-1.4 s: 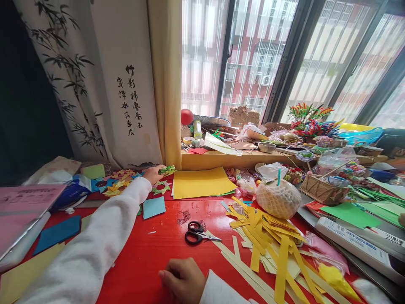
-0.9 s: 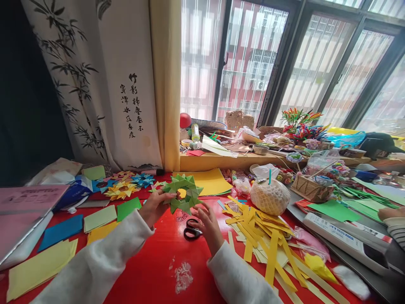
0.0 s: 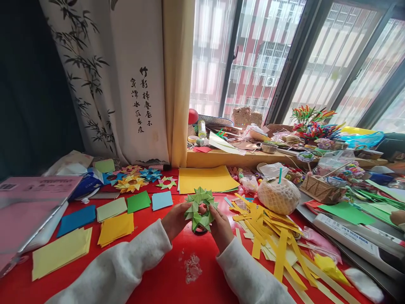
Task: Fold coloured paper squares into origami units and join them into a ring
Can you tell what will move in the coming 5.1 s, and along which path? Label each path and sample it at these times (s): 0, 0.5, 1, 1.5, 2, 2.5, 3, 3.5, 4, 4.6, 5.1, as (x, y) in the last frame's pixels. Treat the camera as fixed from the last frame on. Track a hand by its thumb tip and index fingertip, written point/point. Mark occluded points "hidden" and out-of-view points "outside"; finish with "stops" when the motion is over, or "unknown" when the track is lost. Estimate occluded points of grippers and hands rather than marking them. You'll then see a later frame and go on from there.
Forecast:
green origami ring: (201, 209) (199, 209) (167, 174) (172, 180) (171, 180) (171, 181) (170, 181) (171, 181) (168, 183) stops
left hand: (193, 203)/(201, 205) (192, 201)/(193, 209) (169, 178)/(167, 172) (172, 185)/(172, 179) (171, 187)/(171, 180) (174, 188)/(173, 179) (163, 186)/(170, 180) (166, 183)/(171, 181) (160, 180)/(164, 176) (114, 247)/(119, 231) (108, 240)/(121, 233)
right hand: (211, 206)/(205, 204) (213, 207)/(207, 206) (203, 213)/(200, 214) (200, 214)/(198, 215) (199, 215)/(197, 216) (198, 217)/(197, 217) (197, 217)/(196, 218) (197, 218)/(195, 218) (195, 219)/(193, 221) (193, 226)/(190, 232) (191, 228)/(190, 231)

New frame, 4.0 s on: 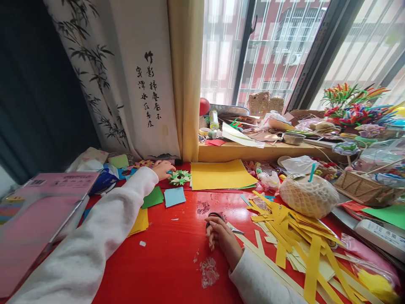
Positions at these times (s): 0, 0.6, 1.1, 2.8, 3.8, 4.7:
left hand: (171, 176)/(175, 172) (129, 244)/(133, 228) (124, 237)/(136, 230) unknown
right hand: (210, 221)/(207, 222) (207, 228)/(204, 234) (205, 230)/(204, 232) (200, 238)/(201, 244) stops

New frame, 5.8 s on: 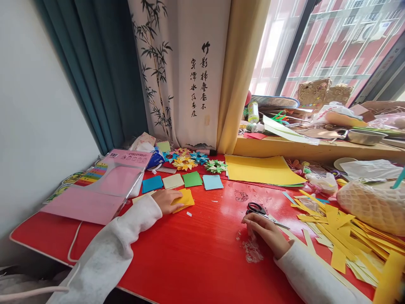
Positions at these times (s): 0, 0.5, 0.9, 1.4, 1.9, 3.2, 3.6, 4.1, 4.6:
bright yellow paper squares: (184, 198) (184, 200) (186, 199) (187, 198) (186, 199) (182, 189) (222, 212) (244, 214) (239, 209)
left hand: (184, 205)/(185, 197) (181, 199)/(188, 197) (186, 207)/(188, 197) (188, 206)/(188, 198) (185, 199)/(186, 198) (182, 185)/(180, 189) (216, 202)/(206, 208) (227, 215)/(223, 209) (223, 208)/(216, 191)
right hand: (246, 220)/(246, 225) (246, 220)/(245, 225) (245, 220)/(245, 225) (245, 220)/(245, 226) (244, 220)/(245, 226) (244, 220)/(245, 225) (231, 229)/(226, 219) (253, 213)/(251, 218) (253, 211)/(249, 211)

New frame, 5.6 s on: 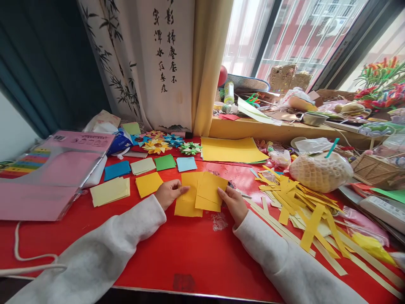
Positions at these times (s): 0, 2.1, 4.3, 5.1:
bright yellow paper squares: (201, 192) (204, 201) hidden (211, 203)
pale yellow paper squares: (109, 191) (120, 190) (190, 188) (207, 184)
left hand: (191, 187)/(179, 193) (118, 194)/(115, 183) (183, 184)/(172, 188) (195, 182)/(187, 169)
right hand: (218, 188)/(216, 190) (210, 200)/(209, 194) unknown

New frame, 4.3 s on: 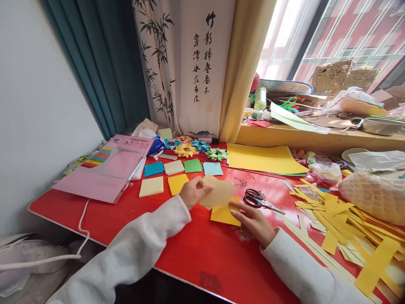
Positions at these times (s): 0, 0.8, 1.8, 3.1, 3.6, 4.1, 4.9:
bright yellow paper squares: hidden (238, 210) (232, 182) (233, 190) (233, 192) (231, 191) (228, 194)
pale yellow paper squares: (216, 193) (235, 190) (236, 194) (235, 201) stops
left hand: (212, 187)/(201, 189) (222, 186)/(214, 173) (226, 193)/(223, 180) (227, 203)/(227, 182) (232, 210)/(228, 183) (228, 206)/(230, 185) (227, 208)/(232, 192)

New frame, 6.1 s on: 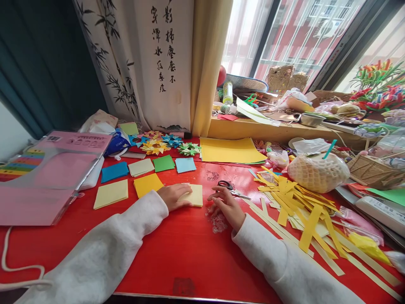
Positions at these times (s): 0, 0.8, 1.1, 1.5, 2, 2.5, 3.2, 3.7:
pale yellow paper squares: (193, 195) (190, 186) stops
single pale yellow paper square: hidden (197, 194) (206, 198) stops
left hand: (192, 204)/(193, 192) (189, 196)/(196, 192) (201, 205)/(201, 205) (202, 201)/(199, 199) (202, 201)/(201, 187) (201, 199)/(199, 190) stops
right hand: (213, 196)/(214, 190) (213, 193)/(206, 197) (213, 197)/(208, 191) (213, 197)/(207, 190) (214, 195)/(209, 193) (213, 198)/(207, 196) stops

